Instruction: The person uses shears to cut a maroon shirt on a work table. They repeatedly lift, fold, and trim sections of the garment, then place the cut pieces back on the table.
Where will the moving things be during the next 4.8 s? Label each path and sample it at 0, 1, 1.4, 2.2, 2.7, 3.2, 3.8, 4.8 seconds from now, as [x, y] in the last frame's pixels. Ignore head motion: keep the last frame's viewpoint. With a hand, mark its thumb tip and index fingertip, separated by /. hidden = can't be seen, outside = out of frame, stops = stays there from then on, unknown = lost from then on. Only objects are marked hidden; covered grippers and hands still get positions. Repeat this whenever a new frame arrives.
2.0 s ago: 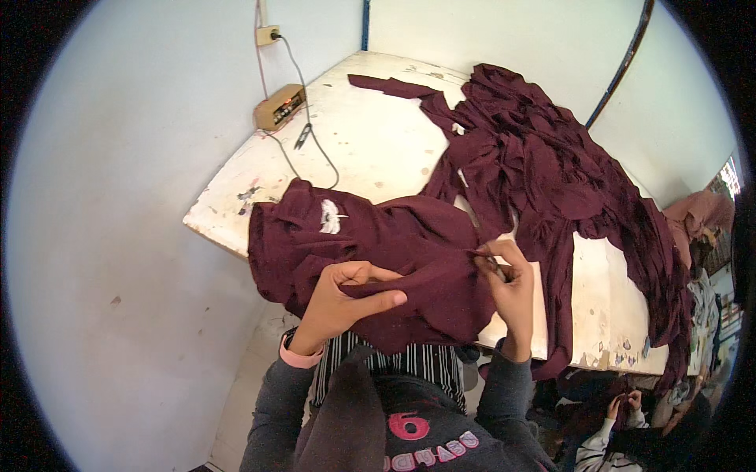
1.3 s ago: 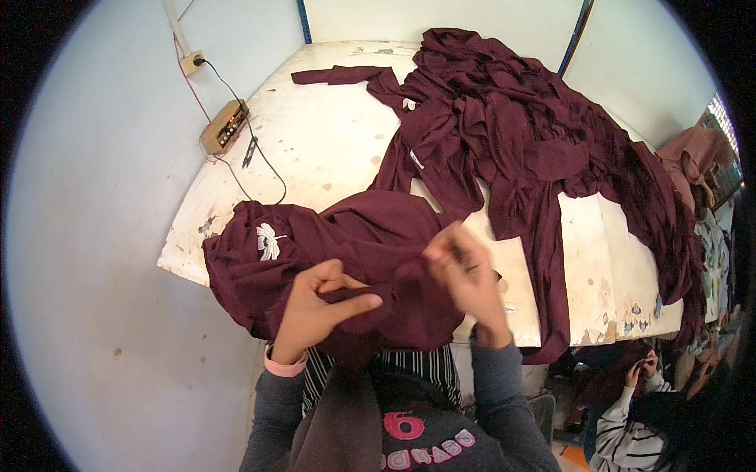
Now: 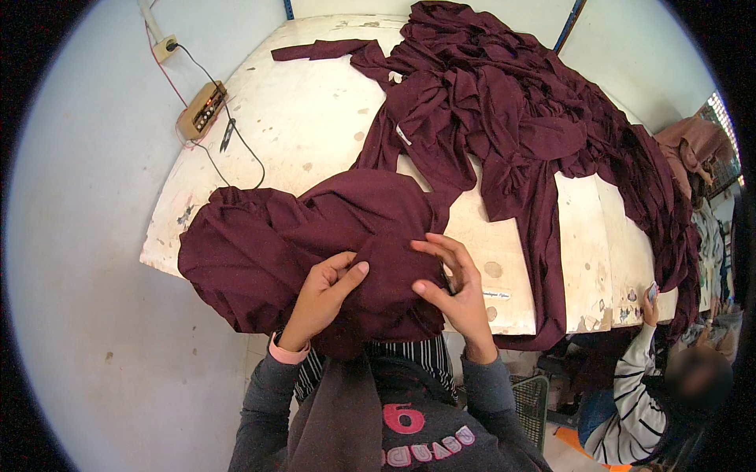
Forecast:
maroon shirt with white flowers: [319, 257] [297, 267] [306, 263] [299, 247] stops
black thread snips: [450, 278] [427, 261] [414, 257] [400, 259] [431, 236] [405, 266] [407, 253] [416, 267]
left hand: [363, 265]/[376, 265] [160, 213]/[168, 207] [262, 232]/[240, 198] [370, 285]/[336, 273] [362, 300]/[340, 267] [360, 301]/[341, 265] [364, 301]/[341, 265] [359, 303]/[333, 258]
right hand: [411, 284]/[426, 239] [395, 268]/[401, 266] [380, 262]/[381, 259] [368, 266]/[371, 255] [396, 234]/[403, 233] [374, 268]/[374, 260] [413, 253]/[404, 235] [391, 263]/[390, 246]

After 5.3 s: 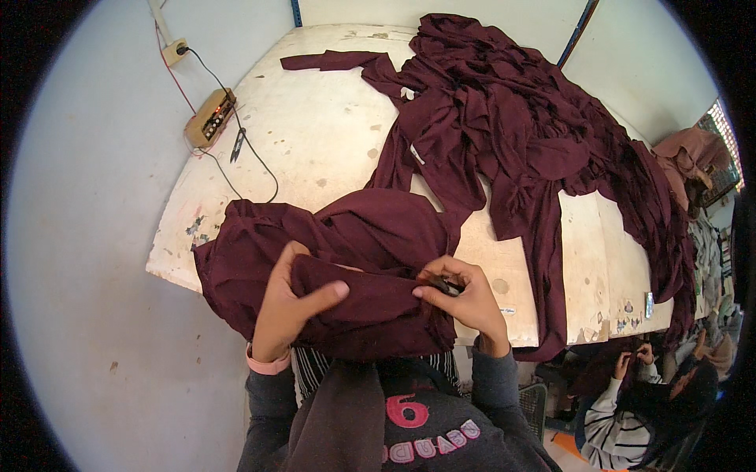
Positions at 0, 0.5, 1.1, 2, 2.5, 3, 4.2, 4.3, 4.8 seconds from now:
maroon shirt with white flowers: [328, 271] [325, 270] [328, 268] [266, 289] [250, 285] [235, 281] [391, 286] [403, 283] [431, 273]
black thread snips: [444, 284] [464, 288] [432, 296] [349, 294] [451, 253] hidden [532, 246] [517, 246] [509, 246]
left hand: [348, 287]/[318, 257] [409, 309]/[385, 290] [403, 296]/[379, 276] [93, 201]/[75, 189] unknown
right hand: [417, 288]/[422, 277] [430, 287]/[427, 285] [423, 302]/[432, 280] [345, 295]/[346, 276] [418, 265]/[422, 255] [428, 226]/[429, 217] [499, 242]/[499, 242] [483, 246]/[482, 245] [478, 242]/[484, 240]

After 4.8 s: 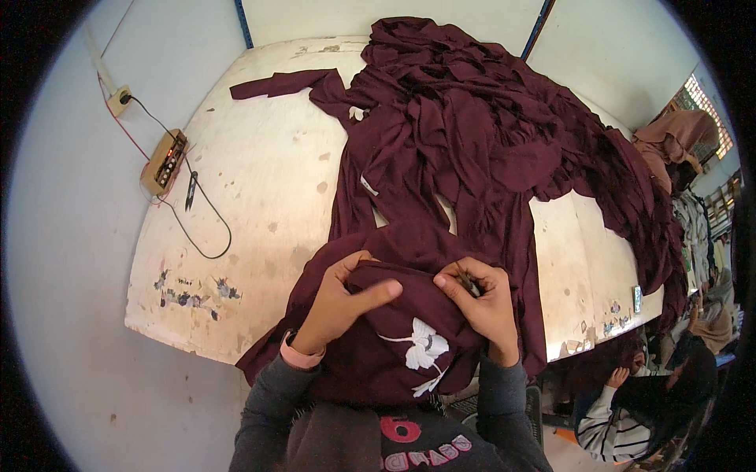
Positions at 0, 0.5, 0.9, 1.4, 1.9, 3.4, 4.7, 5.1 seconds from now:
maroon shirt with white flowers: [384, 324] [384, 306] [377, 297] [388, 297] [371, 212] [317, 280] [309, 278] [299, 280]
black thread snips: [469, 283] [434, 233] [445, 229] [471, 249] [555, 135] [515, 302] [367, 304] [302, 309]
left hand: [389, 277]/[390, 271] [396, 268]/[375, 260] [372, 247]/[361, 240] [346, 236]/[340, 228] [238, 92]/[211, 48] [292, 352]/[299, 337] [269, 302]/[286, 303] [270, 305]/[285, 308]
right hand: [434, 283]/[441, 278] [404, 226]/[404, 223] [412, 225]/[415, 221] [447, 258]/[450, 251] [534, 120]/[531, 96] [486, 303]/[499, 282] [357, 309]/[362, 290] [306, 316]/[298, 299]

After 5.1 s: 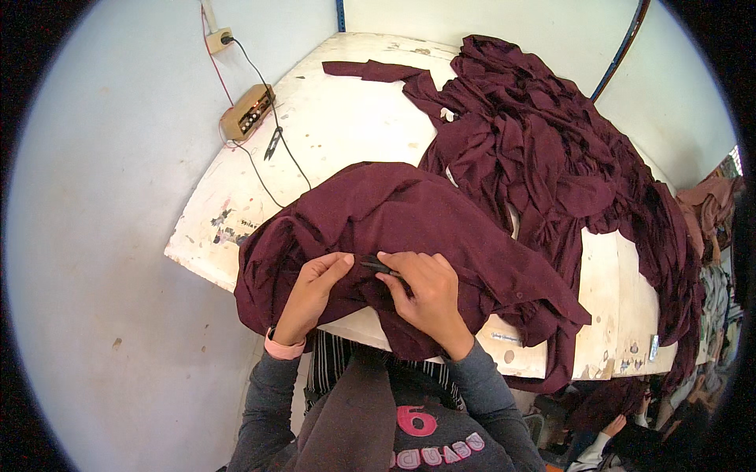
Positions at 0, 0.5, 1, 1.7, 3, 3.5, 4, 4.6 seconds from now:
maroon shirt with white flowers: [384, 242] [387, 247] [389, 256] [384, 261] [389, 256] [395, 260] stops
black thread snips: [383, 268] [433, 304] [436, 342] [389, 320] [447, 315] [435, 349] [440, 334] [439, 354]
left hand: [351, 258]/[361, 265] [323, 291]/[330, 282] [373, 314]/[391, 318] [363, 316]/[379, 323] [370, 298]/[368, 305] [403, 316]/[419, 316] [395, 312]/[414, 309] [395, 310]/[416, 310]
right hand: [383, 275]/[383, 257] [433, 296]/[432, 281] [438, 336]/[438, 319] [401, 324]/[399, 311] [435, 323]/[445, 305] [446, 342]/[443, 322] [445, 341]/[450, 327] [455, 348]/[450, 329]

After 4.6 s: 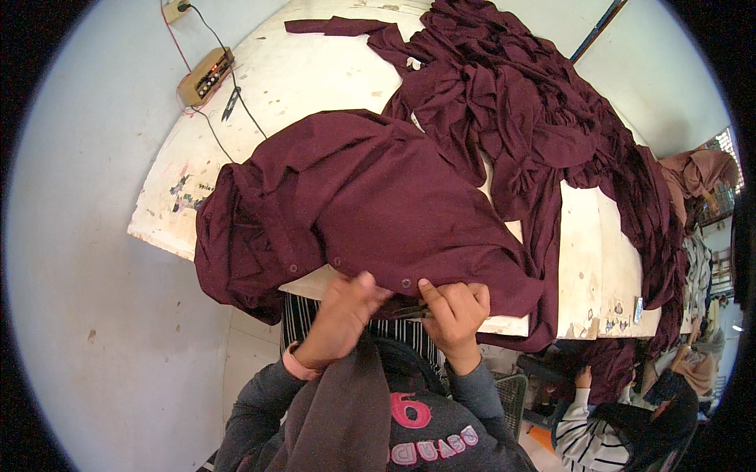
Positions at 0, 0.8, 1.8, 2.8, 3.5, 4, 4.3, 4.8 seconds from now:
maroon shirt with white flowers: [354, 212] [358, 215] [328, 212] [333, 209] [335, 202] [336, 200] [335, 200] [348, 207]
black thread snips: [411, 312] [419, 282] [390, 234] [415, 234] [402, 260] [401, 260] [398, 260] [564, 318]
left hand: [358, 262]/[382, 262] [358, 258]/[367, 280] [380, 288]/[378, 257] [405, 308]/[414, 281] [392, 276]/[402, 251] [391, 274]/[401, 246] [390, 273]/[401, 246] [360, 232]/[341, 192]
right hand: [428, 304]/[421, 282] [421, 291]/[427, 273] [375, 237]/[382, 219] [396, 232]/[405, 219] [412, 271]/[411, 252] [412, 270]/[412, 254] [410, 272]/[409, 254] [540, 287]/[547, 282]

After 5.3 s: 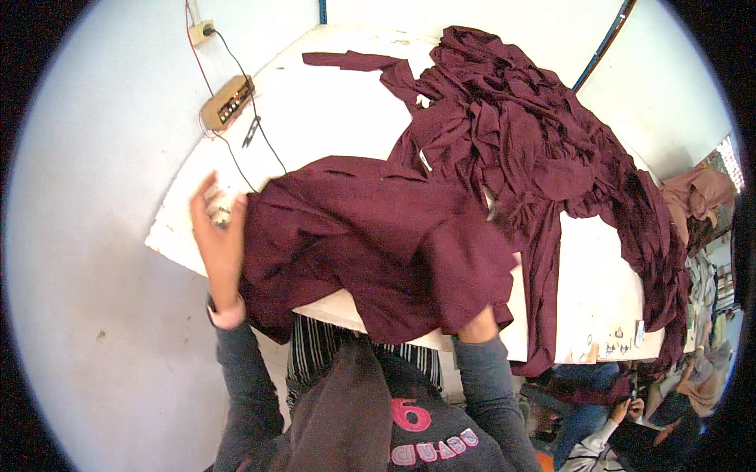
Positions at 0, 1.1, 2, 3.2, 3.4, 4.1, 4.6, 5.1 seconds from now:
maroon shirt with white flowers: [372, 248] [334, 244] [379, 242] [368, 260] [370, 259] [360, 254] [355, 250] [353, 249]
black thread snips: hidden [465, 312] hidden [528, 426] [532, 412] [433, 314] [383, 284] [380, 287]
left hand: [240, 201]/[220, 182] [390, 312]/[381, 289] [252, 158]/[238, 133] [364, 324]/[352, 302] [364, 319]/[357, 303] [356, 299]/[362, 285] [355, 299]/[365, 285] [359, 301]/[368, 286]
right hand: [430, 235]/[433, 220] [419, 325]/[418, 304] [607, 228]/[618, 209] [546, 466]/outside [559, 459]/outside [381, 322]/[387, 297] [391, 294]/[391, 275] [389, 293]/[388, 277]

